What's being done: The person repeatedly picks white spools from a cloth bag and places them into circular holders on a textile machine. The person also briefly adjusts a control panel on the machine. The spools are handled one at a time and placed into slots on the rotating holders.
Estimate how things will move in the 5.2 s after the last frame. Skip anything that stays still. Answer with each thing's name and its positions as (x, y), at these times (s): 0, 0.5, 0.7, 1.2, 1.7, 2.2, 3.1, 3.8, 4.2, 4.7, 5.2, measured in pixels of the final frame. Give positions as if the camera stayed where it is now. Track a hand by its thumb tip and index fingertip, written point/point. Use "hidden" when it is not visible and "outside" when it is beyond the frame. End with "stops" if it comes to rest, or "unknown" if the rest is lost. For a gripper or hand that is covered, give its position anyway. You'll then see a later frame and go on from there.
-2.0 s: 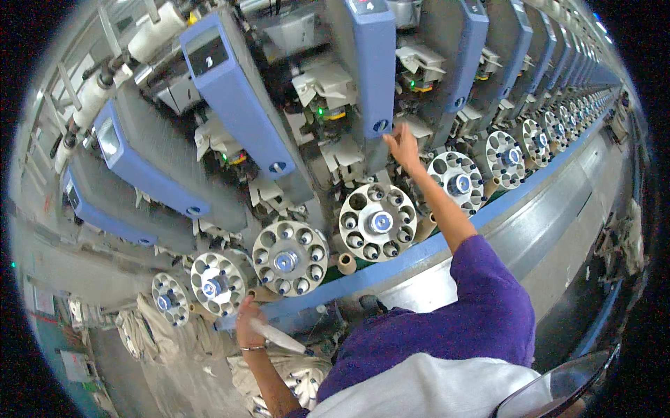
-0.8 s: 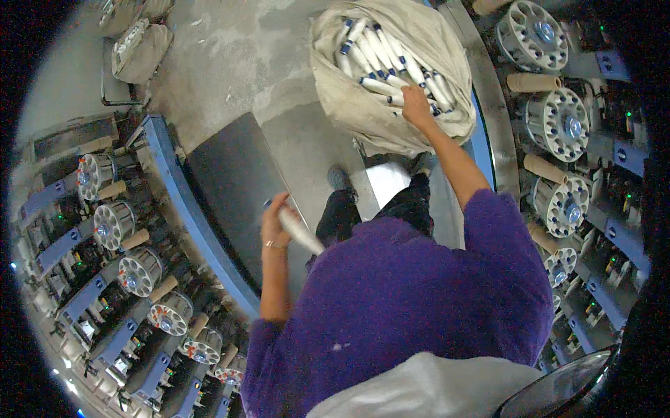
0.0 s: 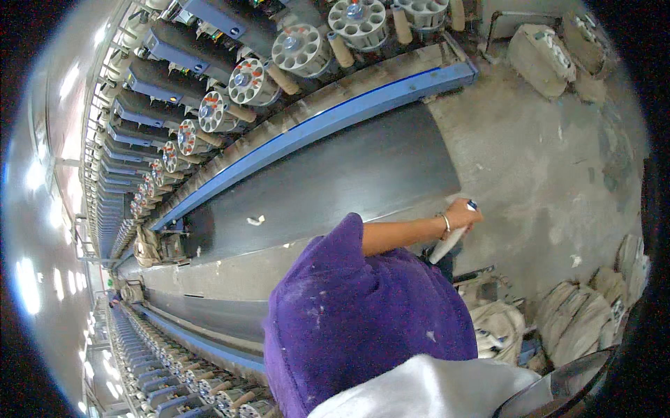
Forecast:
white yarn spool with blue tip: (450, 238) (555, 213) (574, 168) (627, 199) (627, 296) hidden (562, 412) outside outside (538, 413) (535, 415)
white yarn spool with blue tip: hidden (571, 216) (584, 178) (629, 216) (619, 308) (592, 376) (552, 417) hidden hidden hidden hidden
white yarn spool with blue tip: hidden (552, 254) (575, 243) (629, 235) (613, 320) (520, 412) hidden hidden hidden hidden hidden
left hand: (483, 220)/(478, 219) (580, 213)/(574, 216) (594, 174)/(591, 178) (638, 208)/(634, 216) unknown
right hand: (525, 336)/(533, 338) (548, 248)/(550, 241) (571, 238)/(572, 237) (605, 272)/(601, 268) (606, 323)/(602, 318) (517, 416)/(520, 411) outside (539, 417)/(541, 411) outside/(541, 415) outside (508, 411)/(501, 417)

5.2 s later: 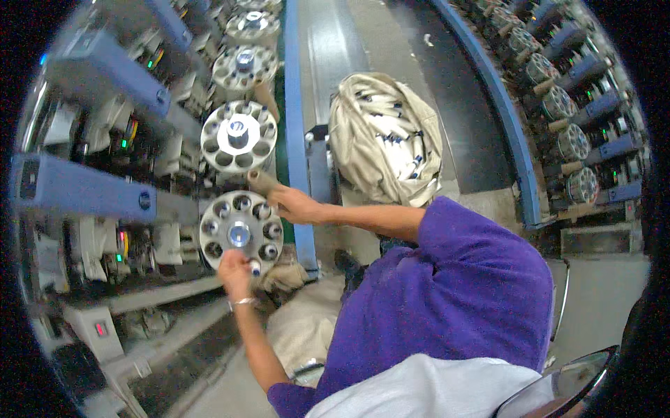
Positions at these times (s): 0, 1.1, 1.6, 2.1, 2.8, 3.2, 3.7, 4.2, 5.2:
white yarn spool with blue tip: hidden (376, 131) (381, 136) (366, 157) (332, 198) (298, 217) (288, 240) (233, 265) (202, 230)
white yarn spool with blue tip: hidden hidden hidden hidden (343, 185) (307, 197) (284, 214) (252, 230) (236, 231)
white yarn spool with blue tip: hidden (400, 125) (393, 122) (384, 130) (337, 160) (310, 177) (281, 184) (257, 196) hidden
left hand: (232, 253)/(238, 253) (376, 129)/(362, 130) (378, 129)/(367, 132) (358, 139)/(356, 142) (308, 164)/(315, 164) (263, 187)/(277, 188) (240, 222)/(255, 215) (206, 246)/(207, 245) (183, 217)/(196, 206)
right hand: (281, 213)/(275, 203) (408, 140)/(410, 130) (400, 136)/(399, 129) (394, 135)/(393, 127) (354, 162)/(337, 165) (387, 120)/(389, 127) (279, 177)/(279, 191) (269, 233)/(253, 220) (211, 226)/(214, 223)

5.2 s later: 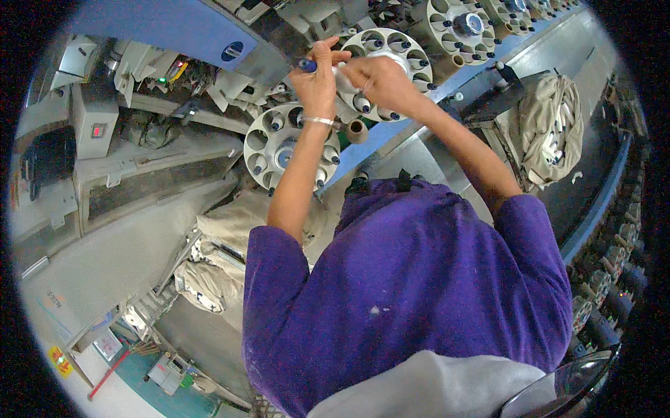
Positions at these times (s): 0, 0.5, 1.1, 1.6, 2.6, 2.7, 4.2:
white yarn spool with blue tip: (333, 75) (350, 82) hidden hidden hidden hidden hidden
left hand: (320, 46)/(337, 47) (390, 108)/(394, 109) (362, 81)/(366, 66) (462, 200)/(460, 197) (576, 163)/(572, 160) (576, 159)/(572, 155) (627, 266)/(625, 266)
right hand: (343, 78)/(344, 77) (370, 79)/(370, 80) (454, 126)/(462, 116) (525, 236)/(526, 234) (585, 253)/(584, 254) (593, 255)/(593, 257) (616, 281)/(616, 280)

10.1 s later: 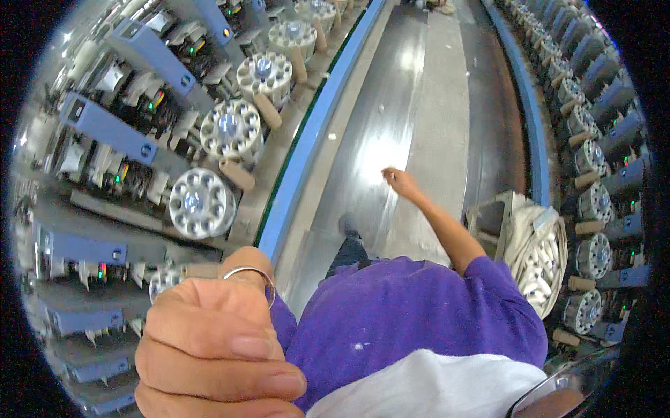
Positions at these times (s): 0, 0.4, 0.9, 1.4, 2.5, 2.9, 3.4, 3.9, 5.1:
cone wound with white yarn: hidden (136, 2) (136, 2) (135, 5) (132, 8) (132, 5) (137, 1) outside (138, 1)
left hand: outside (130, 30)/(119, 15) (167, 13)/(165, 9) (124, 21)/(119, 17) (115, 24)/(112, 25) (168, 13)/(166, 11) (275, 100)/(273, 101) (296, 165)/(297, 168) (131, 15)/(125, 15)
right hand: (385, 177)/(383, 174) (419, 172)/(419, 172) outside outside outside outside outside (177, 15)/(171, 30) outside

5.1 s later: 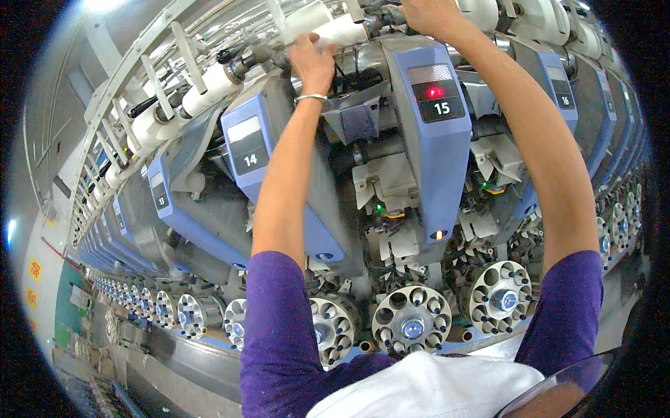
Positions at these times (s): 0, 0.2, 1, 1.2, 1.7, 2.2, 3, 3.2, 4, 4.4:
cone wound with white yarn: (337, 33) (339, 31) (332, 31) (325, 41) hidden hidden hidden hidden hidden hidden
left hand: (330, 46)/(316, 40) (325, 37)/(318, 35) (400, 266)/(398, 266) (388, 341)/(384, 341) (327, 336)/(324, 334) (369, 311)/(368, 306) (474, 405)/(476, 399) outside unknown
right hand: (404, 8)/(411, 9) (400, 4)/(403, 3) outside (409, 29)/(400, 4) (439, 224)/(443, 228) (429, 325)/(433, 313) outside outside outside outside

